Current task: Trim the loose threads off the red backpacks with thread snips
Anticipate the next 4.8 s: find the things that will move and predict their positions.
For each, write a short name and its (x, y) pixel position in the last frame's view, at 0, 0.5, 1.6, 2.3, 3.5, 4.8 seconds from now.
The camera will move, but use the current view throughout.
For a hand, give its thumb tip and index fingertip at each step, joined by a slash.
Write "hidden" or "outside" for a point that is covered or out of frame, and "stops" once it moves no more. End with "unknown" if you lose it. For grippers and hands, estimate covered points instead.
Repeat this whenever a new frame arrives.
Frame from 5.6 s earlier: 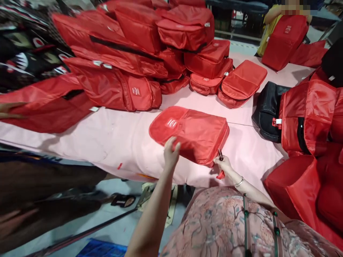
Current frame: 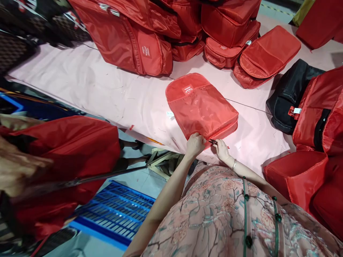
black thread snips: (213, 142) (214, 143) (232, 134) (226, 136) hidden (225, 136)
left hand: (202, 140)/(204, 142) (203, 140)/(204, 142) (217, 139)/(217, 134) (216, 133)/(216, 135) stops
right hand: (214, 145)/(213, 142) (215, 145)/(214, 143) (231, 138)/(229, 138) (226, 138)/(225, 139) unknown

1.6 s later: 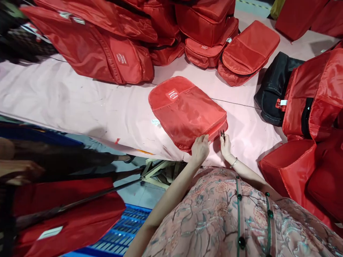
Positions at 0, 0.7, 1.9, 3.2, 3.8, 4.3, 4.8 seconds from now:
black thread snips: (222, 134) (217, 137) hidden (216, 137) (216, 136) (217, 139) (192, 152)
left hand: (207, 141)/(207, 136) (205, 135)/(206, 137) (206, 136)/(207, 136) (206, 135)/(207, 136) (208, 135)/(208, 135) (172, 152)/(174, 145) (169, 141)/(168, 134)

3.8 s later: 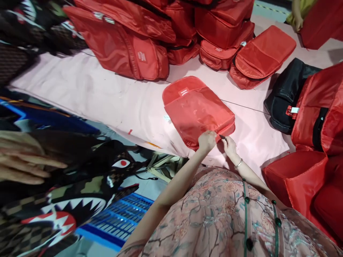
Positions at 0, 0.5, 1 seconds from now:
black thread snips: (223, 138) (224, 140) (198, 150)
left hand: (215, 135)/(215, 135) (180, 148)/(182, 141) (178, 137)/(178, 130)
right hand: (223, 139)/(222, 140) (221, 143)/(222, 140) (203, 148)/(196, 148)

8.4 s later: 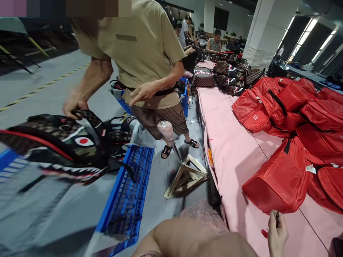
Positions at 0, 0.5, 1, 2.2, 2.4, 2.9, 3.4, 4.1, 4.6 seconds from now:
red inside-out backpack: (280, 178) (280, 178) (280, 178) (283, 176) (284, 176) (284, 173) (286, 174) (278, 176) (279, 196)
black thread snips: (277, 216) (257, 212) (260, 217) (292, 235) (287, 199) (271, 180) (278, 183) (299, 215) outside
right hand: (271, 214)/(271, 216) (253, 208)/(252, 211) (257, 216)/(254, 220) (292, 239)/(288, 235) (287, 203)/(286, 201) (276, 183)/(274, 182) (281, 187)/(279, 185) (298, 210)/(298, 206) outside

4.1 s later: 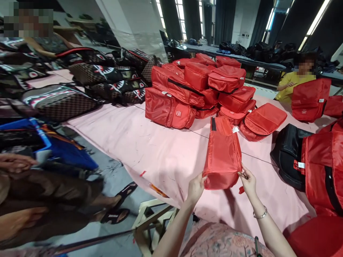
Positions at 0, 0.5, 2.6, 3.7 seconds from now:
red inside-out backpack: (222, 153) (226, 171) (225, 166) (221, 166)
black thread snips: (244, 173) (279, 197) (272, 190) (266, 170)
left hand: (206, 177)/(208, 173) (228, 192)/(232, 184) (193, 182)/(195, 183) (215, 182)/(218, 187)
right hand: (240, 172)/(241, 166) (269, 191)/(265, 192) (268, 187)/(267, 189) (257, 169)/(261, 173)

